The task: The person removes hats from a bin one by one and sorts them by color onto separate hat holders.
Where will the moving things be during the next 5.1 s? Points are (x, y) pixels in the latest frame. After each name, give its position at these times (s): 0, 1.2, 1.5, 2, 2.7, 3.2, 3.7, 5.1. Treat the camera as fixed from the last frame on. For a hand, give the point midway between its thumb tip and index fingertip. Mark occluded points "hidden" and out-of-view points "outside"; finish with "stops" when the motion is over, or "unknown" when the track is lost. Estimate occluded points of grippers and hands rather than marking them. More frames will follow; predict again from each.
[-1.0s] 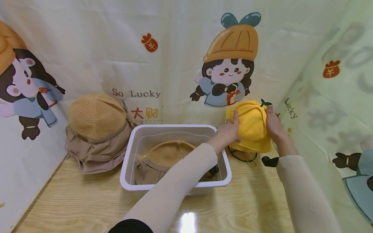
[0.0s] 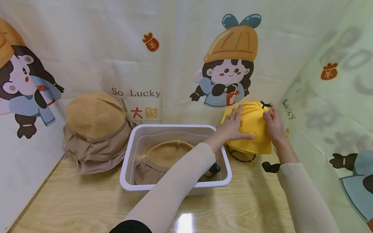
tan straw hat with fabric brim: (165, 160) (165, 160) (165, 160) (165, 160) (165, 160) (165, 160) (165, 160) (176, 163)
left hand: (249, 120) (246, 125) (247, 124) (243, 114) (209, 120) (182, 134) (177, 146) (167, 156)

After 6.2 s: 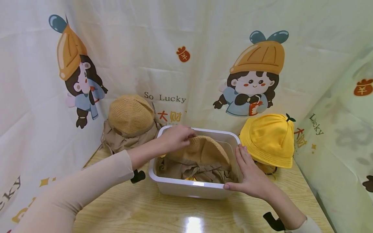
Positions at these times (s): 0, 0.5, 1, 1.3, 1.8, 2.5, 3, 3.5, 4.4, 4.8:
tan straw hat with fabric brim: (198, 159) (200, 144) (193, 131) (180, 121) (164, 98) (139, 77) (126, 85) (127, 86) (127, 86) (130, 89)
left hand: (192, 139) (195, 123) (189, 102) (178, 88) (153, 59) (112, 40) (103, 50) (102, 50) (103, 50) (114, 61)
right hand: (231, 167) (232, 167) (231, 168) (231, 168) (231, 168) (231, 168) (227, 159) (179, 103) (148, 71) (142, 72)

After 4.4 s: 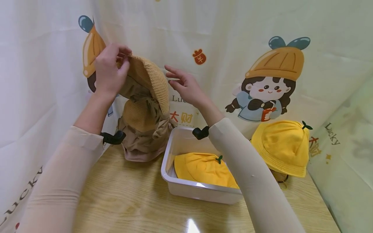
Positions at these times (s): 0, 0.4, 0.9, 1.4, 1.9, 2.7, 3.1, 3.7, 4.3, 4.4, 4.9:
tan straw hat with fabric brim: (146, 86) (149, 89) (150, 90) (151, 91) (154, 93) (148, 101) (146, 105) (146, 111) (146, 114) stops
left hand: (126, 51) (135, 61) (150, 75) (157, 80) (151, 73) (131, 76) (129, 82) (128, 90) (128, 94) (129, 95) (147, 103)
right hand: (166, 72) (160, 73) (158, 77) (160, 80) (167, 76) (167, 86) (165, 92) (165, 99) (163, 103) (163, 102) (145, 89)

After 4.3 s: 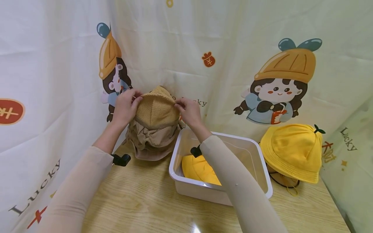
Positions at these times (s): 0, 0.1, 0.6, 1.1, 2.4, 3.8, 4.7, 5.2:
left hand: (140, 95) (141, 96) (157, 104) (157, 108) (152, 109) (147, 114) (146, 119) (157, 104)
right hand: (173, 104) (172, 103) (156, 91) (154, 96) (146, 93) (149, 99) (152, 100) (160, 107)

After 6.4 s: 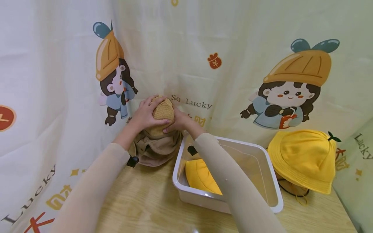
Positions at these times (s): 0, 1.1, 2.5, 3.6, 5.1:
yellow bucket hat with green sprout: (204, 177) (204, 177) (204, 177) (219, 184) (220, 182)
left hand: (166, 109) (169, 107) (197, 175) unknown
right hand: (164, 116) (194, 122) (224, 163) (226, 172) (226, 160)

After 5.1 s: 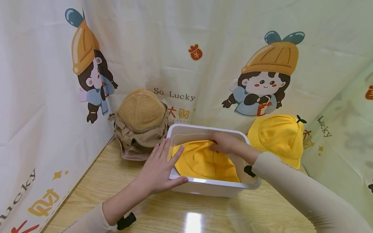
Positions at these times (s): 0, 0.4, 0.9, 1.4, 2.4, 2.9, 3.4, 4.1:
yellow bucket hat with green sprout: (206, 161) (211, 150) (223, 130) (250, 115) (314, 99) (326, 104) (336, 109) hidden
right hand: (210, 149) (217, 137) (237, 117) (268, 97) (347, 73) unknown

